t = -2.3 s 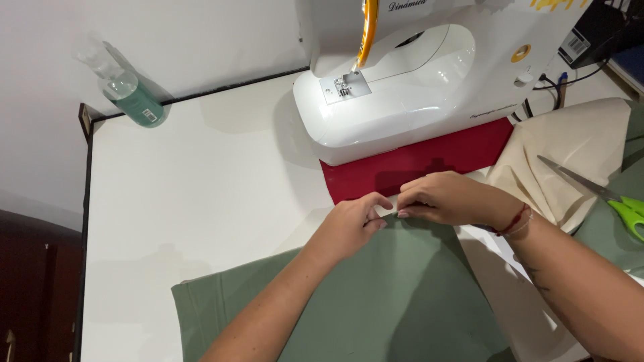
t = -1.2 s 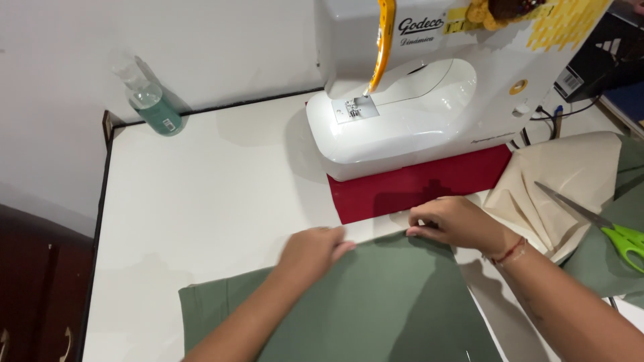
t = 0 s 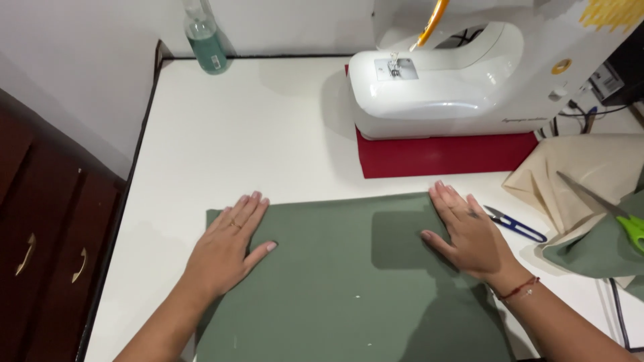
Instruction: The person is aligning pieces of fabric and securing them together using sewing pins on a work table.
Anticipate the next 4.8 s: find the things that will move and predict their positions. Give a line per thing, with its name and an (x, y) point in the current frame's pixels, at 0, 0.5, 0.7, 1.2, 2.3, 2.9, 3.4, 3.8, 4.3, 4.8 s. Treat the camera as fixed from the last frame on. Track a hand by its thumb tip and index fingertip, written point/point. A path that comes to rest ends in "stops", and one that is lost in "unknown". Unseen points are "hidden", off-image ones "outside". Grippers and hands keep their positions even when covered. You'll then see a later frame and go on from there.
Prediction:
green fabric panel with cream lining: (347, 292) (347, 292) (347, 292) (347, 292) (347, 292) (347, 292) (385, 282) stops
yellow-headed sewing pin: hidden hidden hidden hidden hidden (332, 248) (320, 222) (315, 224) (313, 225) (310, 227)
left hand: (274, 245)/(267, 199) (298, 241)/(295, 196) (297, 241)/(293, 197) (296, 240)/(292, 196) (296, 244)/(291, 200) (261, 207)/(264, 189) (300, 221)/(291, 209) (296, 235)/(293, 222) (297, 232)/(293, 223) (300, 235)/(298, 222)
right hand: (426, 234)/(433, 189) (489, 172)/(484, 147) (611, 3)/outside outside outside (345, 247)/(335, 247) (328, 223)/(324, 221) (325, 225)/(323, 225) (325, 223)/(325, 228) (317, 225)/(319, 227)

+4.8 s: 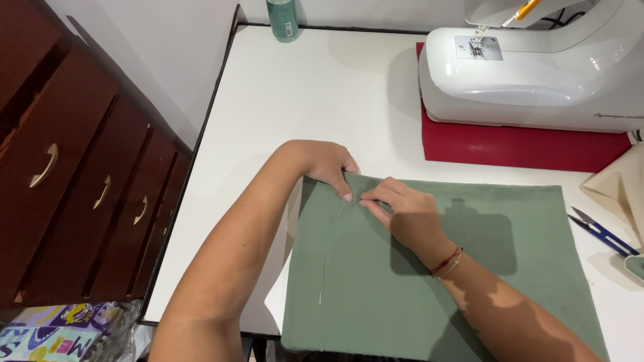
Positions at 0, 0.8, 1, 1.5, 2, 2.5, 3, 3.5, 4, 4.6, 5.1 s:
green fabric panel with cream lining: (433, 260) (433, 260) (432, 261) (433, 262) (431, 268) (435, 272) (414, 273) (415, 271) (413, 271) (414, 271) (420, 270)
dark-headed sewing pin: hidden (391, 240) (391, 240) (391, 240) (391, 248) (560, 190) (582, 202) (557, 208) (556, 209) (550, 208) (551, 213)
left hand: (350, 206)/(348, 194) (343, 208)/(349, 197) (343, 209)/(352, 199) (351, 210)/(360, 202) (346, 188)/(342, 183) (448, 204)/(434, 197) (514, 208)/(505, 200) (516, 204)/(515, 200) (522, 207)/(520, 207) (524, 207)/(521, 208) (533, 214)/(536, 206)
right hand: (367, 199)/(369, 202) (368, 204)/(370, 204) (369, 204)/(371, 204) (365, 204)/(366, 202) (402, 257)/(395, 248) (560, 188)/(559, 187) (593, 203)/(592, 193) (568, 210)/(563, 205) (567, 217)/(565, 211) (561, 215)/(558, 209) (557, 216)/(557, 212)

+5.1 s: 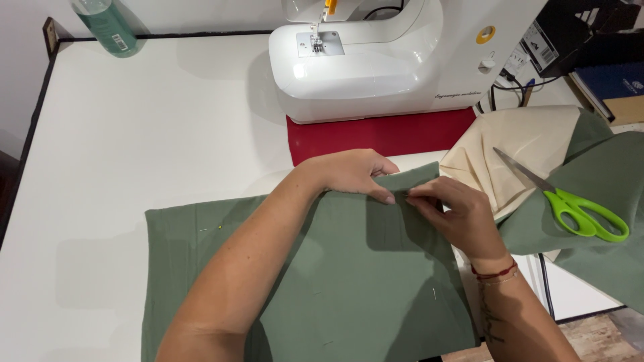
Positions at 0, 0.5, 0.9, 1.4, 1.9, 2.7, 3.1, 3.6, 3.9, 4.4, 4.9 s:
green fabric panel with cream lining: (308, 277) (308, 275) (309, 274) (310, 275) (313, 272) (301, 354) outside (272, 350) (251, 327) (253, 319) (269, 285)
left hand: (390, 200)/(396, 189) (390, 199)/(391, 194) (392, 201)/(395, 196) (390, 200)/(397, 194) (371, 199)/(373, 190) (224, 331)/(201, 340) outside outside outside (194, 303)/(196, 252) (191, 308)/(183, 260)
right hand: (408, 198)/(407, 195) (414, 195)/(422, 187) (418, 196)/(428, 186) (406, 202)/(412, 190) (448, 203)/(470, 156) outside unknown

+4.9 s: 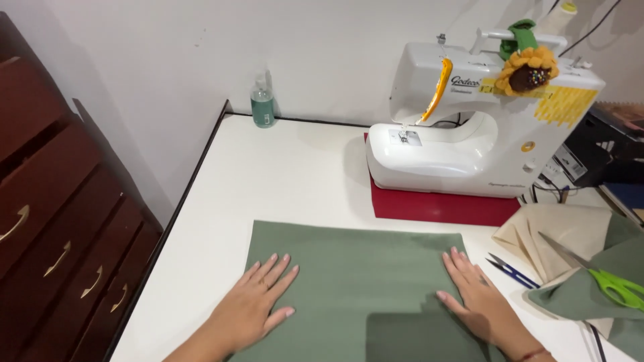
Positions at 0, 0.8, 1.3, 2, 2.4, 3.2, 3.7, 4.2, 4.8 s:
green fabric panel with cream lining: (357, 307) (359, 310) (351, 317) (373, 315) (393, 312) (403, 310) (401, 306) (368, 304) (368, 304)
left hand: (293, 312)/(297, 270) (281, 287)/(270, 238) (267, 267)/(267, 228) (481, 299)/(466, 293) (456, 279)/(452, 285) (477, 291)/(463, 280) (480, 256)/(466, 245) (375, 311)/(391, 265) (294, 257)/(296, 237)
right hand: (439, 296)/(443, 256) (445, 294)/(455, 253) (487, 269)/(478, 274) (474, 313)/(481, 306) (482, 315)/(474, 311) (485, 313)/(486, 324) (479, 315)/(478, 293) (430, 311)/(424, 264) (460, 317)/(444, 270)

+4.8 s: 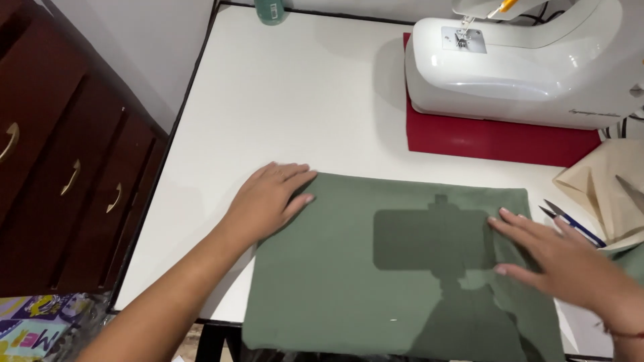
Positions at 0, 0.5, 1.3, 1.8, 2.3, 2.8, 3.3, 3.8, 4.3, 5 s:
green fabric panel with cream lining: (397, 263) (379, 268) (383, 265) (388, 258) (396, 261) stops
left hand: (311, 198)/(315, 174) (336, 185)/(334, 183) (340, 193)/(339, 187) (340, 168)/(328, 173) (373, 186)/(374, 169) (349, 208)/(348, 166) (323, 196)/(321, 152) (324, 193)/(320, 150) (324, 193)/(320, 151) (326, 192)/(314, 150)
right hand: (498, 272)/(490, 220) (362, 185)/(361, 182) (357, 185)/(358, 192) (364, 173)/(369, 176) (392, 209)/(386, 183) (477, 221)/(491, 180) (565, 159)/(557, 134) outside outside (393, 208)/(386, 204)

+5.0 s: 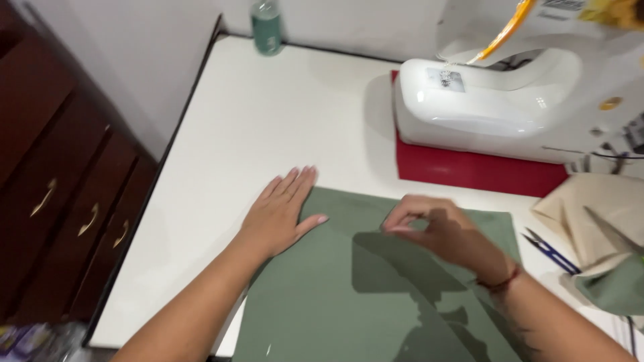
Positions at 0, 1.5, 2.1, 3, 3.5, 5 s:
green fabric panel with cream lining: (387, 292) (399, 283) stops
lime-headed sewing pin: (382, 230) (332, 210) (331, 212) (329, 214) (332, 213) (324, 210)
left hand: (325, 215)/(313, 173) (320, 215)/(317, 206) (321, 213)/(320, 204) (323, 214)/(323, 203) (316, 218)/(321, 206) (305, 204)/(312, 195)
right hand: (392, 231)/(386, 227) (341, 214)/(340, 210) (339, 215)/(338, 211) (335, 216)/(336, 213) (340, 216)/(339, 213) (352, 225)/(348, 219)

